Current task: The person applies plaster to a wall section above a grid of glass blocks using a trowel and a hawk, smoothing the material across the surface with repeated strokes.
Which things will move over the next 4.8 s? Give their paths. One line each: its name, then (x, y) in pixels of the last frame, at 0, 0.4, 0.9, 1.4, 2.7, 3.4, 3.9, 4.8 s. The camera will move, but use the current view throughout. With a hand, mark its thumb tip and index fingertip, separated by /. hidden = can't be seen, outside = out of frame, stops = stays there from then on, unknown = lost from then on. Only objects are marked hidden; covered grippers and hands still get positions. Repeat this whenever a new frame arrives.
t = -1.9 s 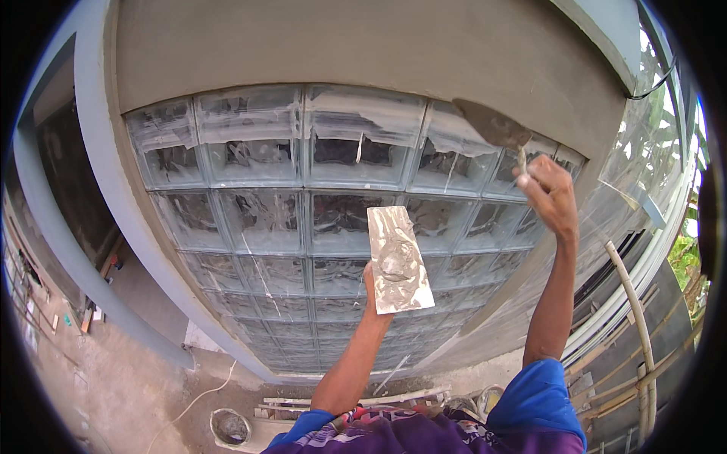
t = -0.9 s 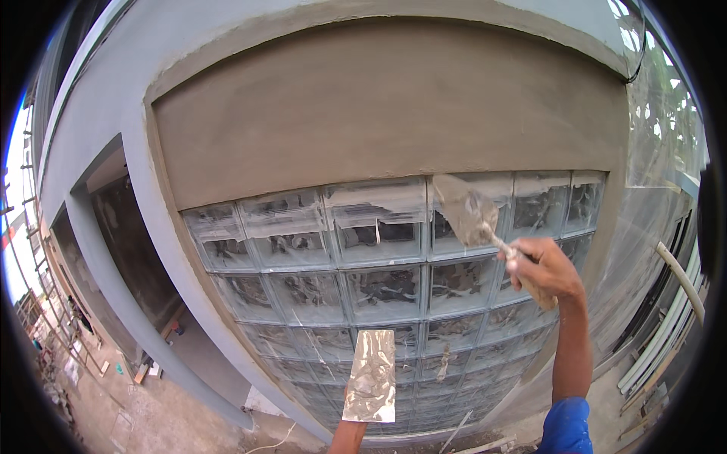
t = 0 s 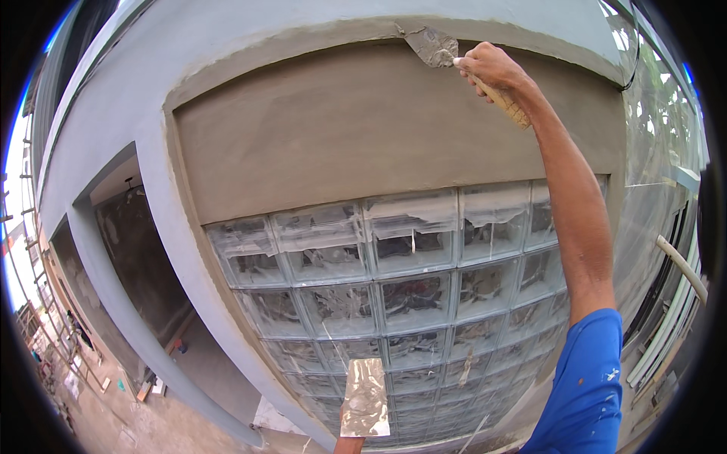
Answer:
pointed trowel with wooden handle: (436, 49) (474, 40) (409, 29) (464, 31) (513, 333) (511, 346) (508, 343) (504, 329)
rectangular metal plastering hawk: hidden hidden hidden hidden hidden (438, 346) (435, 348) (426, 333)
right hand: (458, 61)/(472, 78) (502, 65)/(520, 77) (450, 40)/(456, 36) (503, 47)/(507, 42) (525, 353)/(532, 346) (517, 372)/(523, 368) (515, 370)/(519, 362) (508, 358)/(514, 352)

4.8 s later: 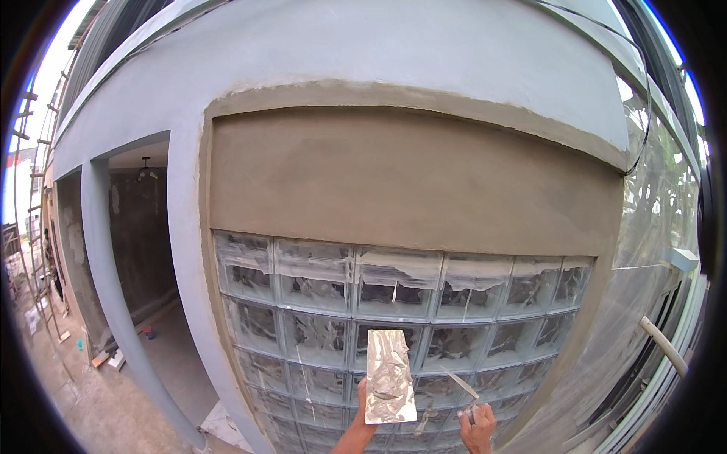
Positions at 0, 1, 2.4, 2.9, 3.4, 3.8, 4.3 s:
pointed trowel with wooden handle: (465, 386) (441, 382) (466, 144) (437, 110) (449, 106) (463, 106) (436, 101)
rectangular metal plastering hawk: (390, 376) (373, 392) (373, 404) (365, 401) (374, 401) stops
left hand: (372, 374)/(388, 368) (348, 390)/(374, 379) (364, 399)/(375, 392) (356, 396)/(366, 390) (365, 397)/(375, 390) stops
right hand: (464, 413)/(470, 408) (468, 409)/(475, 401) (494, 184)/(504, 173) (460, 136)/(475, 134) (473, 130)/(492, 129) (490, 130)/(506, 131) (461, 118)/(484, 124)

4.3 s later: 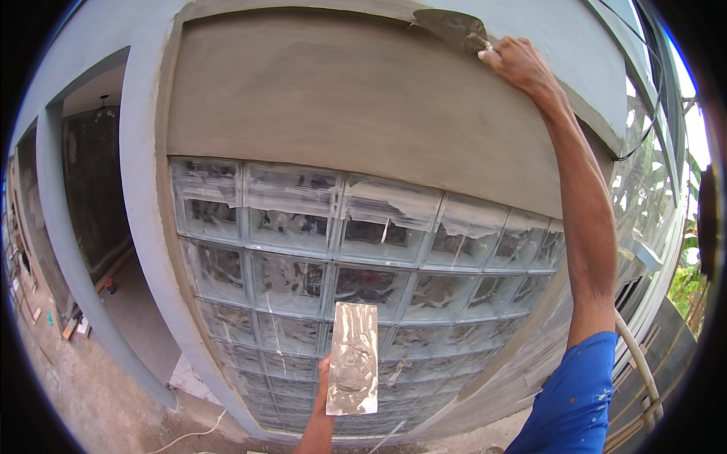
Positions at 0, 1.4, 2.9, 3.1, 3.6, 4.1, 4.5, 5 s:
pointed trowel with wooden handle: (460, 30) (472, 45) (466, 36) (439, 24) (478, 43) (456, 66) (441, 59) (508, 81)
left hand: (341, 354)/(350, 347) (335, 352)/(349, 345) (339, 354)/(353, 347) (338, 355)/(354, 348) (331, 355)/(348, 349) (335, 357)/(349, 351) (325, 356)/(341, 352) (326, 358)/(342, 354)
right hand: (485, 53)/(508, 66) (501, 61)/(512, 80) (493, 63)/(508, 66) (464, 50)/(485, 56) (501, 69)/(516, 73) (482, 85)/(502, 110) (464, 67)/(479, 89) (522, 97)/(538, 121)

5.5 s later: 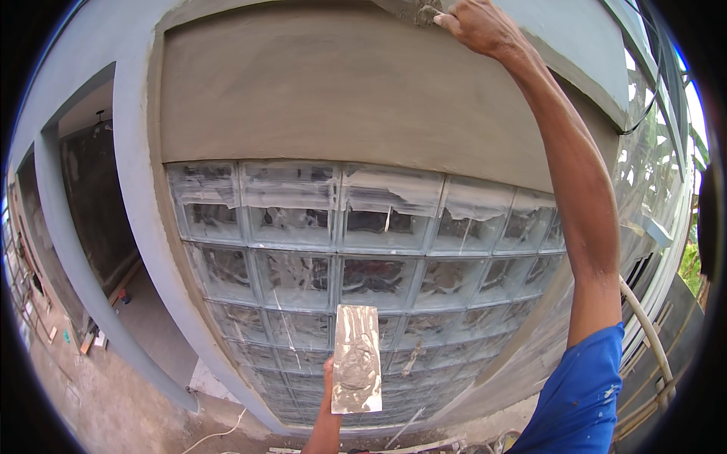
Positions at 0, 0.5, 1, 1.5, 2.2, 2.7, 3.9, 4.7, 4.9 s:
pointed trowel with wooden handle: (417, 9) (453, 13) (487, 114) (417, 325) (435, 311) (440, 266) (428, 4) outside (415, 0)
rectangular metal plastering hawk: (357, 359) (355, 357) (362, 352) (366, 345) (358, 342) (372, 362) (359, 357) stops
left hand: (338, 352)/(358, 345) (335, 351)/(355, 343) (349, 345)/(366, 337) (363, 336)/(368, 319) (342, 340)/(357, 329) (367, 367)/(367, 345) (353, 355)/(360, 342) (349, 350)/(362, 344) (349, 351)/(361, 344)
right hand: (443, 19)/(461, 26) (474, 28)/(489, 38) (526, 150)/(521, 171) (458, 326)/(458, 329) (473, 332)/(474, 314) (469, 294)/(477, 274) (466, 32)/(483, 34) (442, 16)/(464, 19) (453, 20)/(474, 22)

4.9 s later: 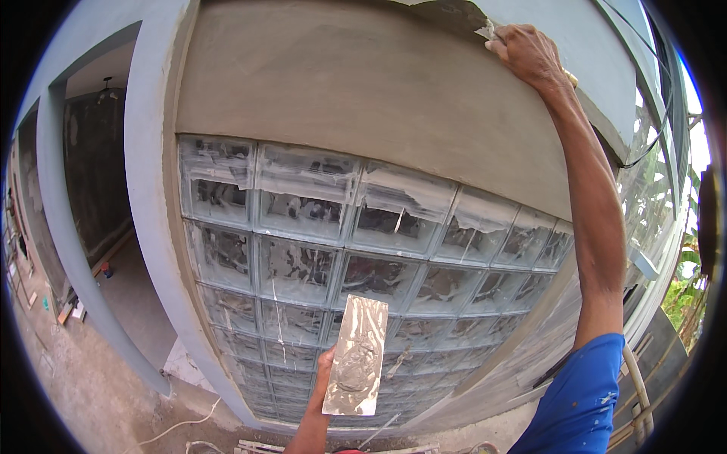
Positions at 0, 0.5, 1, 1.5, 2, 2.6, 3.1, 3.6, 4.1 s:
pointed trowel with wooden handle: (459, 16) (463, 16) (468, 20) (450, 10) (486, 23) (401, 336) (437, 344) (460, 317) (445, 323)
rectangular metal plastering hawk: (357, 355) (361, 356) (348, 357) (351, 357) (348, 357) (367, 343) (382, 346) (381, 330) (398, 330)
left hand: (348, 348)/(359, 341) (354, 351)/(363, 343) (336, 347)/(350, 345) (338, 348)/(353, 344) (331, 348)/(349, 345) (351, 336)/(369, 326) (370, 342)/(385, 329) (366, 327)/(379, 318) (390, 326)/(391, 311)
right hand: (491, 41)/(509, 47) (497, 44)/(511, 47) (503, 47)/(517, 51) (479, 34)/(497, 43) (506, 49)/(521, 60) (448, 346)/(439, 343) (473, 354)/(468, 352) (492, 347)/(494, 331) (477, 353)/(480, 337)

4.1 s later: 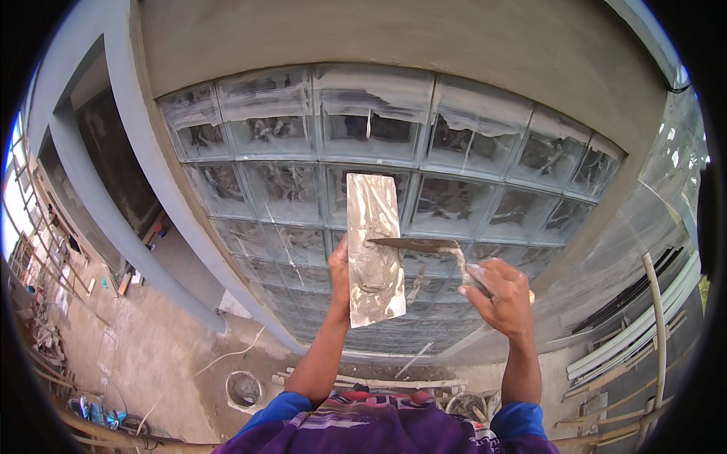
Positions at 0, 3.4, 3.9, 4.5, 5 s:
pointed trowel with wooden handle: (428, 245) (465, 279) (481, 321) (539, 312) (515, 299)
rectangular metal plastering hawk: (375, 250) hidden hidden (477, 270) (478, 274)
right hand: (467, 290)/(472, 269) (504, 297)/(494, 297) (498, 347)/(491, 348) (533, 355)/(544, 341) (535, 338)/(541, 325)

